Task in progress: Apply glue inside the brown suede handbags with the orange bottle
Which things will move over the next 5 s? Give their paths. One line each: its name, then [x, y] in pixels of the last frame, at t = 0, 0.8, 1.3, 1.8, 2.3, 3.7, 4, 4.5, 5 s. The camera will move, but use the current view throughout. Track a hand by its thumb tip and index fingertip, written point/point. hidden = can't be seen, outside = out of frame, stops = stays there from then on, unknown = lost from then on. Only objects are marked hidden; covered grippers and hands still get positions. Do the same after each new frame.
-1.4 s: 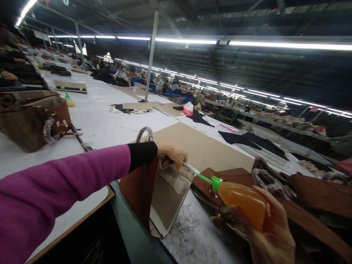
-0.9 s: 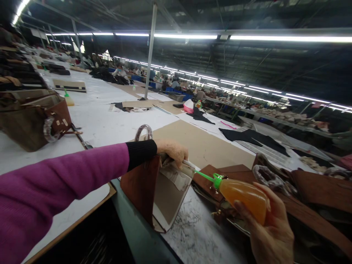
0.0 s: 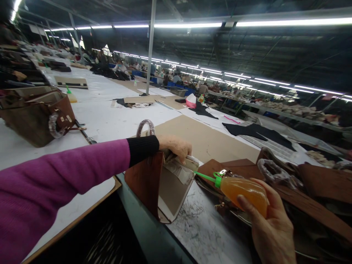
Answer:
orange glue bottle with green nozzle: [244, 195] [238, 208] [238, 206] [228, 223] [216, 234] [205, 210] [205, 212] [203, 218] [204, 220]
brown and olive suede handbag: [159, 181] [160, 181] [161, 181] [160, 182] [161, 183] [144, 191] [137, 202] [131, 210] [129, 212]
left hand: [182, 163]/[185, 163] [182, 164]/[185, 164] [182, 166]/[185, 165] [183, 167]/[184, 167] [182, 170]/[185, 169] [169, 185]/[166, 180] [165, 193]/[163, 186] [159, 199]/[159, 191] [158, 202]/[158, 194]
right hand: [239, 195]/[252, 181] [234, 212]/[247, 192] [233, 207]/[247, 189] [224, 229]/[235, 205] [214, 236]/[222, 214] [203, 210]/[212, 199] [204, 209]/[210, 200] [202, 213]/[208, 205] [203, 216]/[207, 207]

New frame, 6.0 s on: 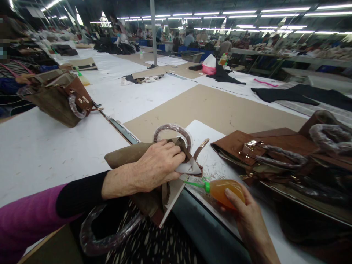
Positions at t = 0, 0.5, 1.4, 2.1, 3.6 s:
orange glue bottle with green nozzle: [226, 194] [224, 199] [224, 220] [223, 228] hidden
right hand: [226, 189]/[228, 182] [224, 193]/[226, 185] [223, 213]/[224, 197] [222, 221]/[223, 204] unknown

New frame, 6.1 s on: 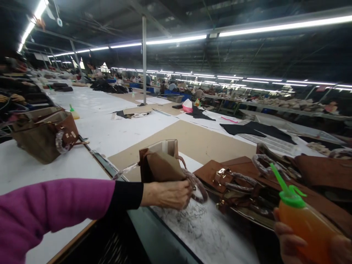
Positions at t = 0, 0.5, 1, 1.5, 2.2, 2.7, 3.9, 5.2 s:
orange glue bottle with green nozzle: hidden hidden hidden [231, 165] [211, 163] [209, 162] [199, 161] [230, 193]
brown and olive suede handbag: [164, 171] [162, 187] [170, 187] [168, 186] [165, 190] [168, 193] [177, 192] [140, 218]
left hand: [184, 198]/[185, 206] [189, 234]/[200, 238] [183, 188]/[184, 179] [161, 194]/[166, 191] [168, 172]/[171, 174] [157, 172]/[150, 177] [166, 160]/[167, 160] [179, 165]/[180, 163]

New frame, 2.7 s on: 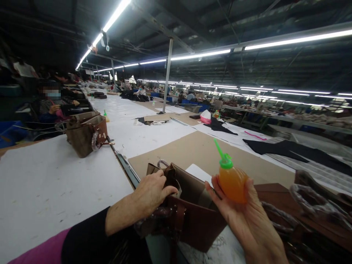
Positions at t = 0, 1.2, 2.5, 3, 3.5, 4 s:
orange glue bottle with green nozzle: [233, 183] [222, 180] [262, 227] [256, 223] [256, 224] [254, 231]
brown and olive suede handbag: [184, 209] [192, 209] [154, 229] [152, 231] [153, 229] [154, 228]
left hand: [175, 184]/[166, 187] [182, 171]/[183, 171] [196, 180]/[198, 178] [193, 184]/[195, 183] [187, 193]/[190, 191] [182, 190]/[187, 193]
right hand: [248, 174]/[234, 171] [235, 169]/[229, 170] [254, 231]/[274, 210] [248, 225]/[267, 207] [249, 224]/[267, 209] [250, 231]/[266, 215]

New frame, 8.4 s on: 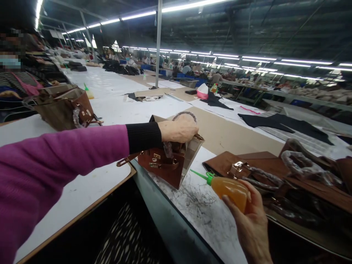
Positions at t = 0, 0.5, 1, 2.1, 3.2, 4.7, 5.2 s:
orange glue bottle with green nozzle: [229, 192] [221, 187] [213, 195] [212, 198] [210, 206] [210, 233] [208, 232]
brown and olive suede handbag: [164, 166] [168, 153] [164, 162] [153, 183] stops
right hand: [225, 196]/[240, 181] [217, 189]/[229, 176] [211, 196]/[218, 183] [210, 199]/[217, 189] [210, 204]/[213, 195] [211, 226]/[212, 213] [210, 224]/[206, 216]

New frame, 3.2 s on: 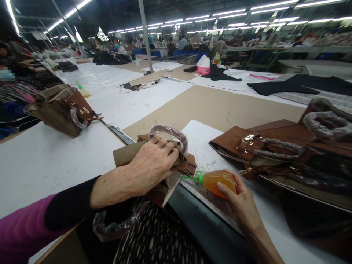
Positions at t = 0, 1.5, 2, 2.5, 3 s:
orange glue bottle with green nozzle: [219, 183] [220, 209] [217, 208] [217, 207] [221, 210]
right hand: [219, 181]/[222, 172] [220, 203]/[221, 189] [219, 201]/[215, 193] [218, 198]/[214, 192] [222, 204]/[224, 194]

